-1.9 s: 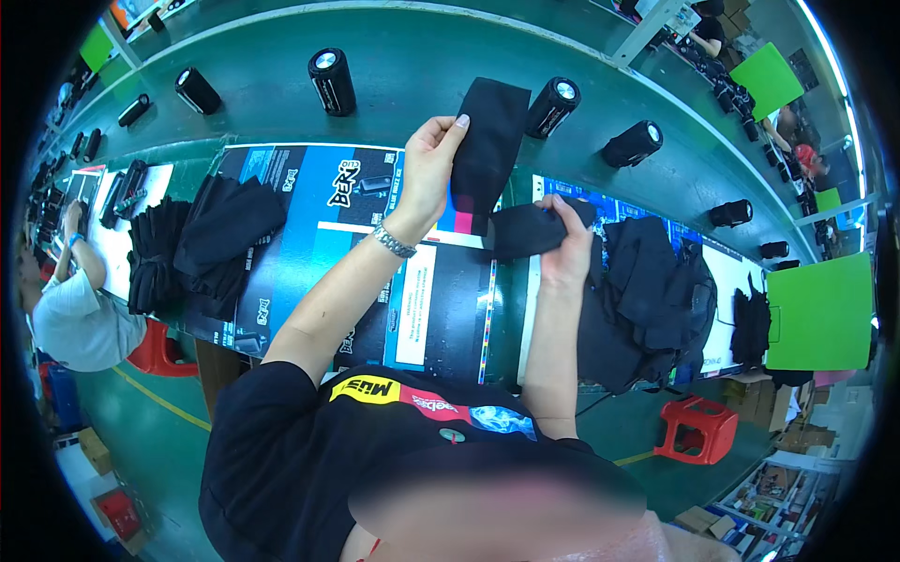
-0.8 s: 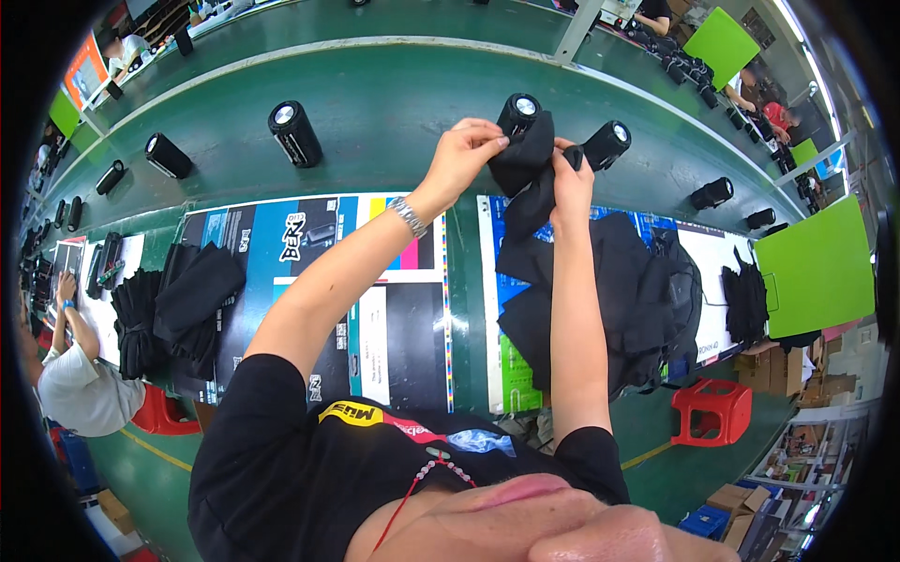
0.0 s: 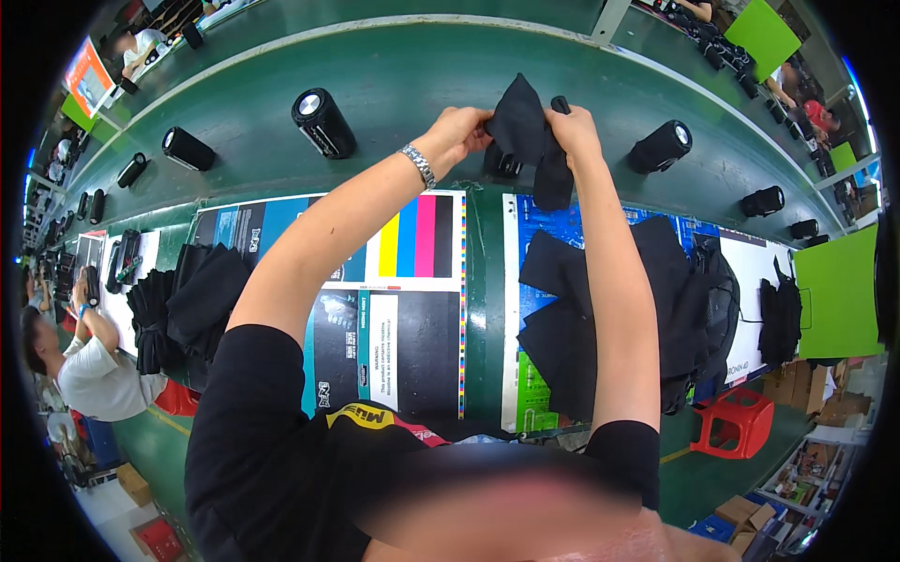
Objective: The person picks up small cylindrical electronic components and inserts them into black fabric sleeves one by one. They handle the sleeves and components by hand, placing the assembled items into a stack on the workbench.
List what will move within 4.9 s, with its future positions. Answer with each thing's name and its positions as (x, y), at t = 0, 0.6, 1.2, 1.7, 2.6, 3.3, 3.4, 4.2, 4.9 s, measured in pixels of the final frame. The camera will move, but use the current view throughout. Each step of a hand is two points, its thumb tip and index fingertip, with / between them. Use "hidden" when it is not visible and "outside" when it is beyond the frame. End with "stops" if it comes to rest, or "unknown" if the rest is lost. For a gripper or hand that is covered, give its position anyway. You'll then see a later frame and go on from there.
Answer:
black cylindrical speaker: (503, 157) (531, 157) (545, 147) (553, 149) (564, 140) (592, 154) (594, 157) (621, 157) (631, 174)
black fabric sleeve: (519, 121) (530, 145) (542, 168) (554, 167) (567, 115) (618, 137) (620, 140) (617, 166) (625, 179)
black fabric sleeve: (553, 180) (565, 204) (567, 207) (569, 209) (570, 209) (578, 208) (581, 208) (597, 204) (672, 205)
left hand: (493, 106)/(496, 115) (531, 110)/(540, 127) (521, 132)/(515, 127) (551, 94)/(564, 110) (546, 79)/(548, 76) (595, 114)/(579, 106) (599, 119)/(584, 111) (595, 96)/(622, 126) (561, 139)/(568, 142)
right hand: (540, 108)/(541, 117) (570, 132)/(559, 139) (558, 156)/(566, 157) (566, 164)/(575, 164) (548, 156)/(581, 114) (581, 135)/(581, 131) (585, 133)/(583, 131) (632, 117)/(621, 123) (731, 164)/(706, 165)

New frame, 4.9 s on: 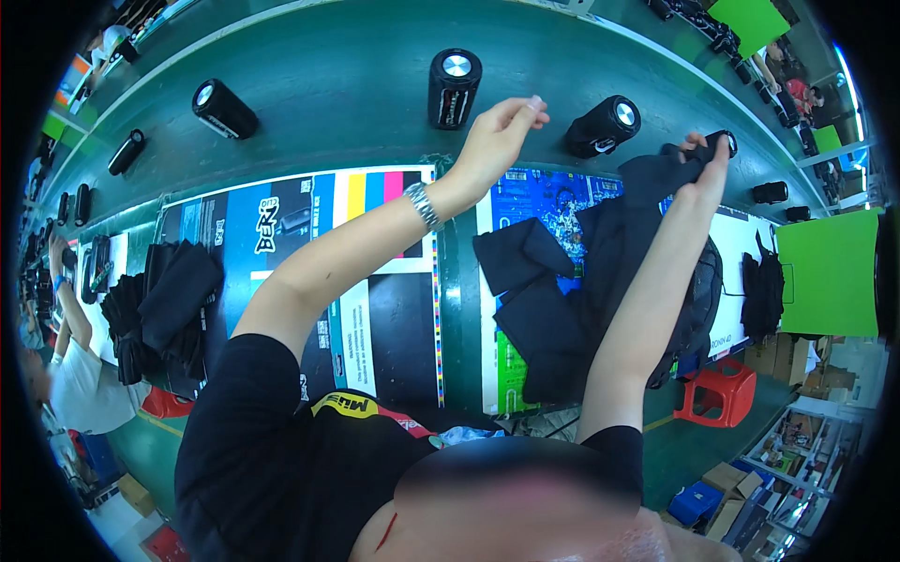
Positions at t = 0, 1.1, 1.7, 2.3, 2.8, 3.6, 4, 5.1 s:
black cylindrical speaker: (453, 89) (453, 89) (453, 89) (453, 89) (540, 97) (536, 88) (499, 87) (542, 103)
black fabric sleeve: (658, 174) (500, 228) (519, 80) (524, 85) (528, 111) (531, 107) (519, 72) (542, 79)
black fabric sleeve: hidden hidden hidden (558, 139) (547, 142) (545, 153) (540, 126) hidden
left hand: (541, 104)/(548, 108) (456, 213)/(470, 211) (485, 63)/(479, 69) (518, 59)/(510, 76) (524, 74)/(524, 79) (495, 39)/(538, 54) (423, 77)/(452, 83) (552, 58)/(542, 50)
right hand: (721, 136)/(694, 135) (535, 202)/(513, 175) (555, 63)/(564, 60) (549, 81)/(548, 93) (555, 95)/(550, 99) (559, 93)/(545, 100) (519, 78)/(552, 65) (521, 78)/(530, 92)

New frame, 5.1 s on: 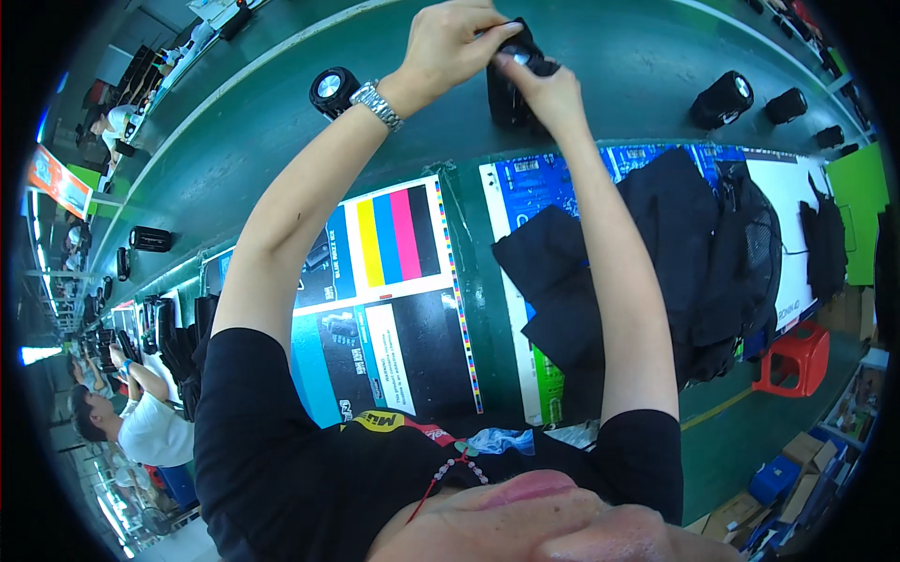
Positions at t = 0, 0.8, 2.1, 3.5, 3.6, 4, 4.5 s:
black cylindrical speaker: (513, 84) (544, 78) (614, 90) stops
black cylindrical speaker: (336, 94) (336, 94) (336, 94) (336, 94) (336, 94) (494, 80) (513, 71)
black fabric sleeve: (517, 56) (545, 54) (606, 96) stops
black fabric sleeve: hidden hidden (427, 170) (483, 60) (484, 59) (523, 62) (527, 92)
left hand: (516, 31)/(506, 25) (495, 14)/(542, 26) (390, 154)/(388, 143) (450, 49)/(451, 60) (441, 36)/(442, 52) (504, 46)/(517, 52) (486, 57)/(488, 47)
right hand: (500, 61)/(522, 72) (555, 10)/(544, 26) (465, 144)/(420, 143) (501, 40)/(503, 57) (504, 43)/(509, 58) (543, 51)/(538, 58) (539, 74)/(538, 87)

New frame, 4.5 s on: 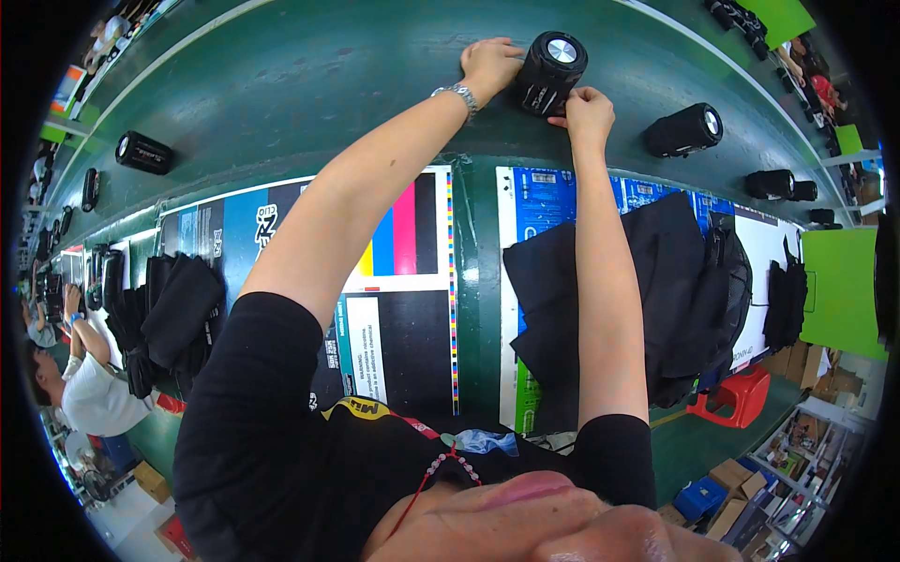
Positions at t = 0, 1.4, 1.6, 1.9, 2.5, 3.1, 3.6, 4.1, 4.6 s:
black cylindrical speaker: (550, 73) (221, 192) (185, 205) (290, 147) (479, 124) (374, 112) (432, 110) (505, 104) (502, 94)
black fabric sleeve: (544, 93) (299, 128) (326, 83) (352, 72) (457, 107) (382, 74) (433, 89) (513, 97) (502, 113)
left hand: (512, 47)/(515, 37) (316, 91)/(366, 66) (320, 93)/(352, 88) (393, 37)/(409, 31) (487, 37)/(474, 39) (425, 41)/(411, 53) (467, 41)/(451, 35) (456, 7)/(495, 26) (467, 44)/(502, 65)
right hand: (564, 79)/(558, 91) (447, 84)/(440, 91) (433, 61)/(465, 34) (426, 101)/(474, 48) (474, 81)/(489, 64) (402, 76)/(449, 52) (437, 49)/(468, 38) (537, 31)/(519, 33) (524, 48)/(514, 53)

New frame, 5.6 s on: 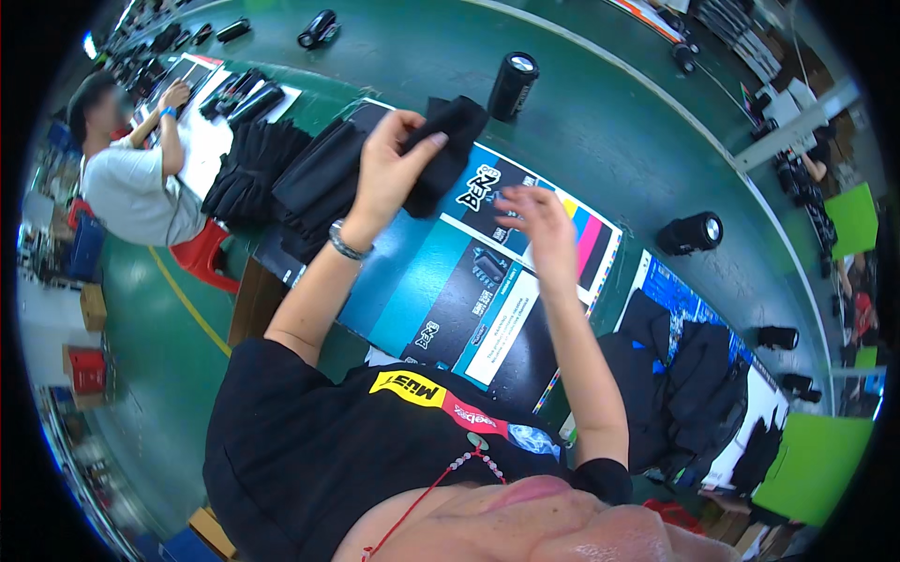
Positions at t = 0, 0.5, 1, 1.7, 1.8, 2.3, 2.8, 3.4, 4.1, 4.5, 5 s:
black cylindrical speaker: (512, 86) (512, 86) (512, 86) (512, 86) (512, 86) (512, 86) (512, 86) (512, 86) (608, 143) (607, 133) (613, 138)
black fabric sleeve: (443, 148) (506, 227) (506, 210) (574, 110) (580, 106) (587, 111) (586, 117) (597, 130) (581, 159) (602, 144) (608, 114)
black fabric sleeve: hidden hidden (532, 266) (591, 170) (603, 155) (614, 168) (610, 177) (620, 189) (605, 209) (592, 226) (620, 165)
left hand: (441, 142)/(430, 133) (506, 213)/(510, 201) (510, 195)/(523, 186) (552, 88)/(553, 86) (554, 86)/(554, 83) (563, 92)/(566, 95) (565, 98)/(568, 104) (604, 98)/(609, 114) (585, 113)/(582, 111) (571, 83)/(591, 92) (600, 92)/(605, 90)
right hand: (531, 194)/(525, 190) (537, 214)/(525, 202) (561, 207)/(551, 208) (598, 98)/(600, 95) (600, 86)/(603, 81) (604, 100)/(600, 104) (606, 114)/(600, 116) (613, 130)/(607, 137) (615, 166)/(612, 161) (624, 150)/(599, 157) (597, 156)/(632, 133)

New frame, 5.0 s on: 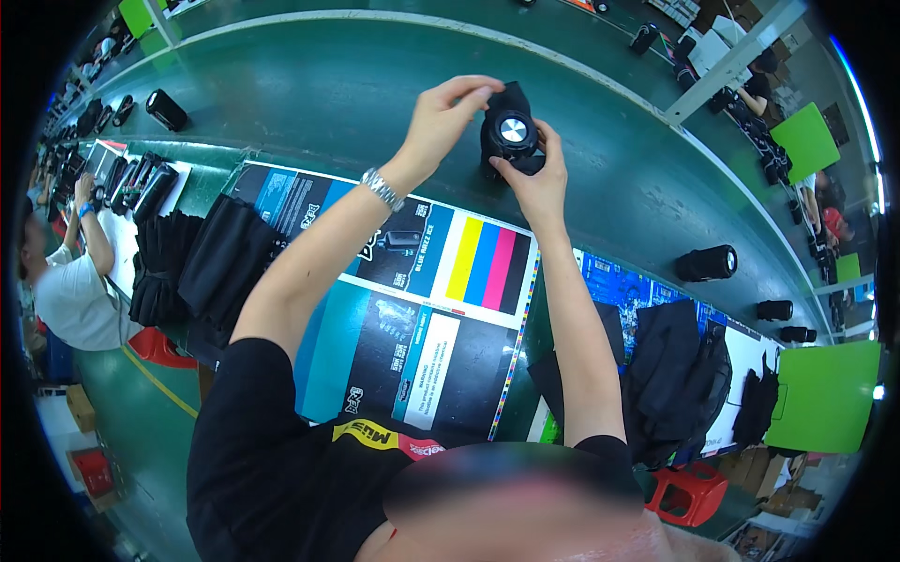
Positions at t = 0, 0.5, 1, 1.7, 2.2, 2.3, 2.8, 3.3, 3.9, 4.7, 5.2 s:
black cylindrical speaker: (510, 138) (532, 155) (534, 157) (565, 166) (562, 192) stops
black fabric sleeve: (508, 107) (546, 119) (543, 123) (559, 173) (554, 197) stops
black fabric sleeve: (529, 164) (552, 211) (598, 206) (567, 246) (534, 286) (494, 267) (384, 253) (288, 248) (212, 124) (294, 65) (305, 91)
left hand: (486, 88)/(494, 83) (551, 119)/(545, 111) (516, 73)/(529, 77) (538, 117)/(549, 135) (500, 291)/(502, 258) (475, 289)/(475, 265) (347, 268)/(359, 255) (245, 200)/(263, 202) (202, 108)/(207, 105) (265, 65)/(267, 66) (288, 76)/(290, 86)
right hand: (500, 160)/(536, 124) (527, 141)/(564, 131) (578, 142)/(580, 145) (592, 144)/(580, 145) (592, 221)/(543, 215) (548, 222)/(490, 212) (405, 232)/(396, 223) (312, 207)/(296, 208) (221, 90)/(222, 90) (308, 39)/(306, 41) (328, 80)/(329, 90)

